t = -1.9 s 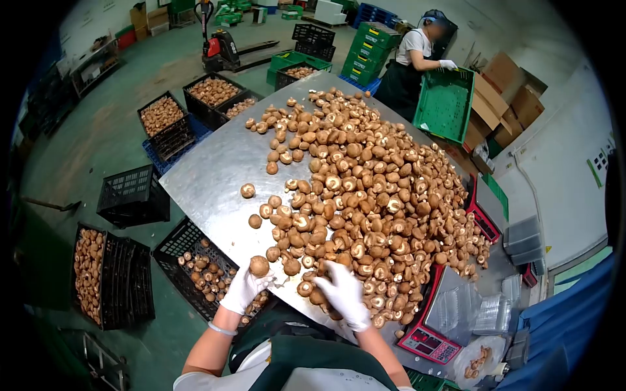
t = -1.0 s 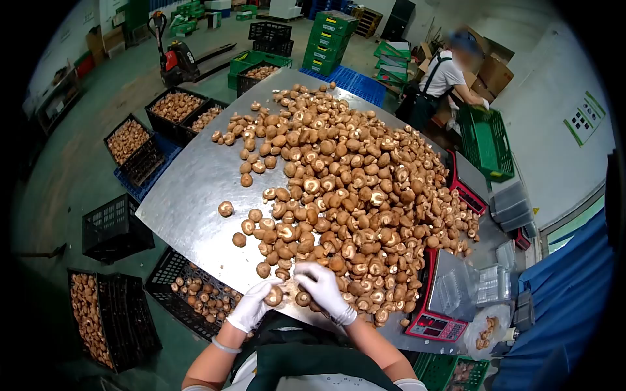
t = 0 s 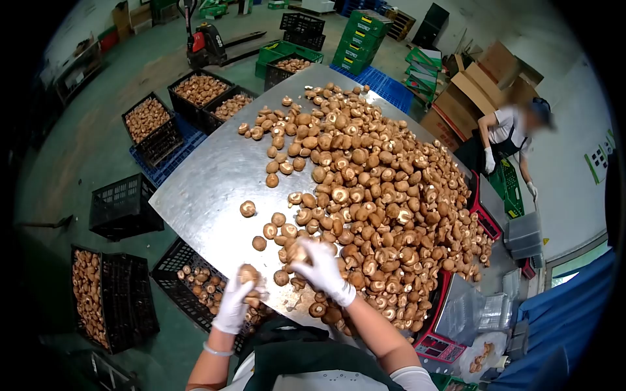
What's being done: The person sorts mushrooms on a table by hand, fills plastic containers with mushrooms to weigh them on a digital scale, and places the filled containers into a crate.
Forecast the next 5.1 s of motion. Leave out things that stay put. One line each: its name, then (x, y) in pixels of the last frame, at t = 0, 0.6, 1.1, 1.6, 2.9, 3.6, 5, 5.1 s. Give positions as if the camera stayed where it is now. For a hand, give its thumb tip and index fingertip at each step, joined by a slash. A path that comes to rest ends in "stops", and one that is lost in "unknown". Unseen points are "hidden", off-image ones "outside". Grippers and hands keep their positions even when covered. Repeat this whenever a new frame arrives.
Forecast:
handful of brown mushrooms: (250, 284) (255, 260) (303, 274) (455, 301) (465, 313) stops
left hand: (253, 281)/(244, 261) (234, 248)/(252, 242) (300, 264)/(301, 245) (365, 292)/(371, 275) (269, 278)/(259, 274) (263, 276)/(252, 266) (313, 207)/(309, 190) (313, 209)/(310, 193)
right hand: (293, 263)/(299, 244) (317, 224)/(308, 219) (310, 281)/(300, 264) (449, 303)/(463, 287) (312, 267)/(314, 253) (322, 257)/(328, 245) (334, 240)/(335, 227) (349, 237)/(340, 233)

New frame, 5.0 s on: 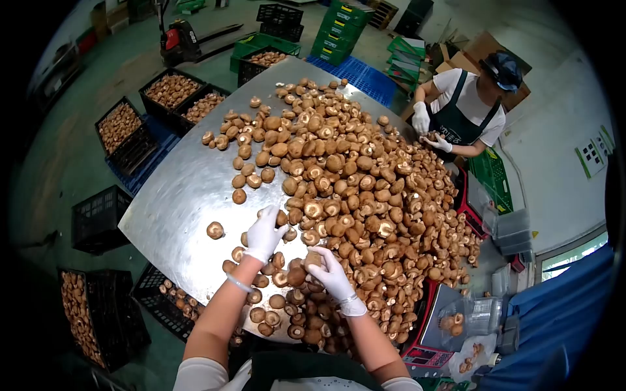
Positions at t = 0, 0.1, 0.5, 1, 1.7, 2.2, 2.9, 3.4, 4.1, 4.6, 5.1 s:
handful of brown mushrooms: (314, 262) (322, 270) (321, 230) (298, 279) (319, 249) (295, 283) (315, 283) (314, 280) (323, 269) (358, 310) (451, 319)
brown mushroom: hidden hidden hidden (295, 215) (286, 230) (259, 231) (233, 304) hidden hidden hidden hidden
pair of brown mushrooms: hidden hidden hidden hidden hidden hidden hidden (298, 184) (288, 237) (329, 284) (384, 315)
left hand: (284, 226)/(278, 207) (285, 227)/(280, 209) (232, 239)/(233, 226) (294, 222)/(302, 198) (273, 222)/(294, 225) (241, 224)/(269, 225) (214, 284)/(252, 294) (303, 191)/(291, 173) (266, 225)/(295, 220) (310, 264)/(340, 267) (376, 294)/(396, 301)
right hand: (307, 265)/(308, 249) (322, 264)/(313, 256) (314, 235)/(317, 217) (295, 289)/(294, 265) (345, 235)/(315, 226) (302, 270)/(274, 271) (337, 266)/(303, 263) (333, 262)/(308, 261) (341, 255)/(323, 241) (375, 310)/(360, 292) (461, 324)/(464, 315)

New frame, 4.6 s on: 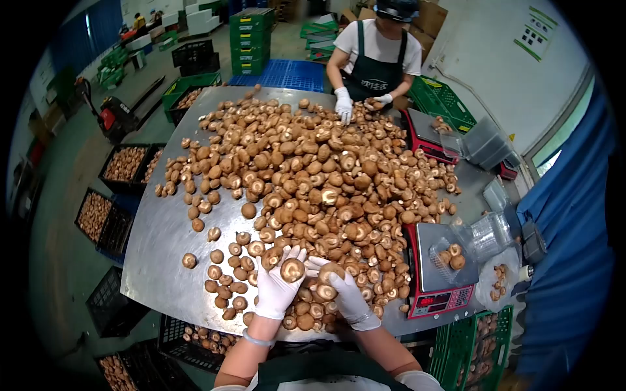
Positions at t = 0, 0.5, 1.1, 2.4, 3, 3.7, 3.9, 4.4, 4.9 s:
handful of brown mushrooms: (330, 281) (443, 254) stops
pair of brown mushrooms: (284, 265) (355, 277) (337, 296) (273, 286) (311, 291) hidden hidden hidden hidden
brown mushroom: hidden hidden hidden hidden hidden hidden hidden (300, 322) (305, 335)
left hand: (258, 253)/(287, 246) (332, 258)/(362, 259) (311, 286)/(342, 278) (220, 304)/(212, 293) (232, 309)/(214, 295) (220, 331)/(208, 318) (275, 334)/(269, 320) (292, 322)/(289, 312) (311, 345)/(307, 327)
right hand: (326, 273)/(312, 262) (448, 254)/(450, 244) (379, 296)/(382, 279) (275, 279)/(263, 271) (320, 275)/(305, 271) (307, 329)/(301, 316) (296, 327)/(294, 312) (298, 313)/(300, 310) (317, 301)/(317, 295)

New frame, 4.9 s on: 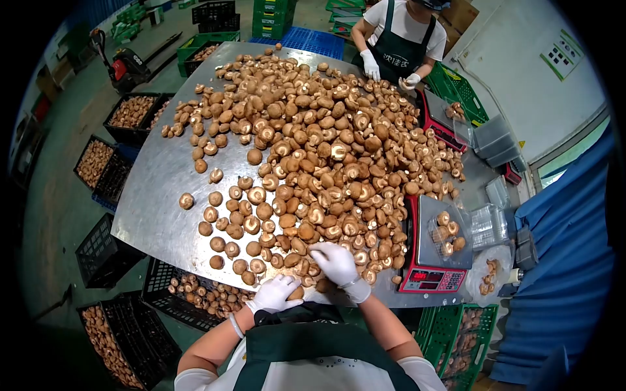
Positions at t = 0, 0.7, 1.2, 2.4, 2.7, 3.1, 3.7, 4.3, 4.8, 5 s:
brown mushroom: (294, 291) (223, 293) hidden hidden hidden hidden hidden hidden hidden hidden
handful of brown mushrooms: hidden hidden hidden (309, 273) (309, 273) (307, 272) (330, 264) (441, 243) (447, 239) (447, 239)
large brown mushroom: hidden hidden hidden hidden hidden (271, 183) (284, 206) (430, 202) (420, 205) (350, 213)
left hand: (300, 303)/(298, 283) (205, 284)/(196, 271) (259, 277)/(260, 272) (272, 222)/(268, 209) (258, 211)/(252, 202) (273, 188)/(274, 176) (288, 206)/(287, 196) (439, 205)/(437, 197) (437, 208)/(430, 196) (371, 222)/(357, 206)
right hand: (313, 253)/(314, 248) (260, 277)/(258, 258) (280, 226)/(282, 221) (309, 256)/(295, 248) (310, 250)/(296, 244) (305, 256)/(295, 245) (346, 247)/(330, 235) (474, 236)/(463, 224) (501, 251)/(492, 244) (481, 250)/(484, 240)

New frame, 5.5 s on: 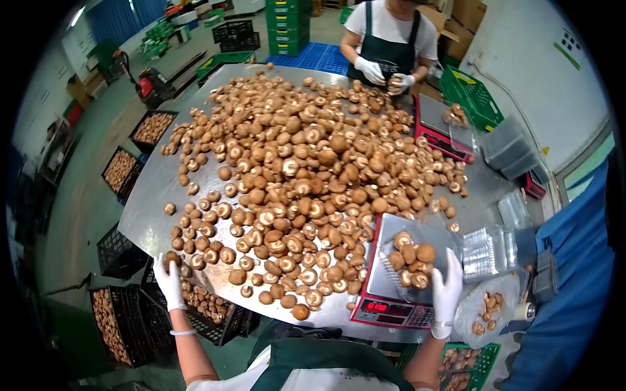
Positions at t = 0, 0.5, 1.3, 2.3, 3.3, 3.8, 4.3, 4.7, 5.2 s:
clear plastic clamshell container: (413, 262) (413, 262) (413, 262) (412, 260) (416, 269) (411, 263) (403, 257) (469, 345) (469, 360)
left hand: (171, 263)/(161, 255) (253, 250)/(248, 230) (205, 248)/(202, 234) (402, 254)/(409, 238) (417, 270)/(431, 254) (374, 266)/(377, 250) (382, 274)/(381, 271) (427, 340)/(440, 332) (400, 337)/(423, 324)
right hand: (435, 271)/(448, 252) (274, 256)/(276, 230) (262, 267)/(259, 247) (386, 328)/(392, 315) (426, 287)/(431, 277) (472, 250)/(467, 243) (431, 290)/(422, 289) (495, 373)/(491, 370) (478, 352)/(488, 353)

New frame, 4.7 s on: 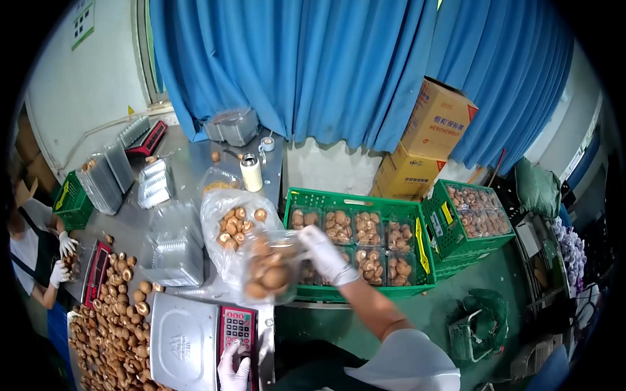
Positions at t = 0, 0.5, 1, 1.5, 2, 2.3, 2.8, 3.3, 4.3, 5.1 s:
clear plastic clamshell container: (269, 266) (304, 225) hidden hidden hidden hidden hidden hidden hidden hidden
clear plastic clamshell container: hidden hidden (178, 256) (141, 238) (192, 343) (186, 345) stops
left hand: (245, 358)/(236, 343) (245, 388)/(225, 371) outside outside outside outside outside outside unknown
right hand: (299, 233)/(296, 238) (290, 228)/(294, 210) (179, 268)/(184, 264) (160, 278)/(168, 278) (194, 372)/(189, 373) outside outside outside outside outside

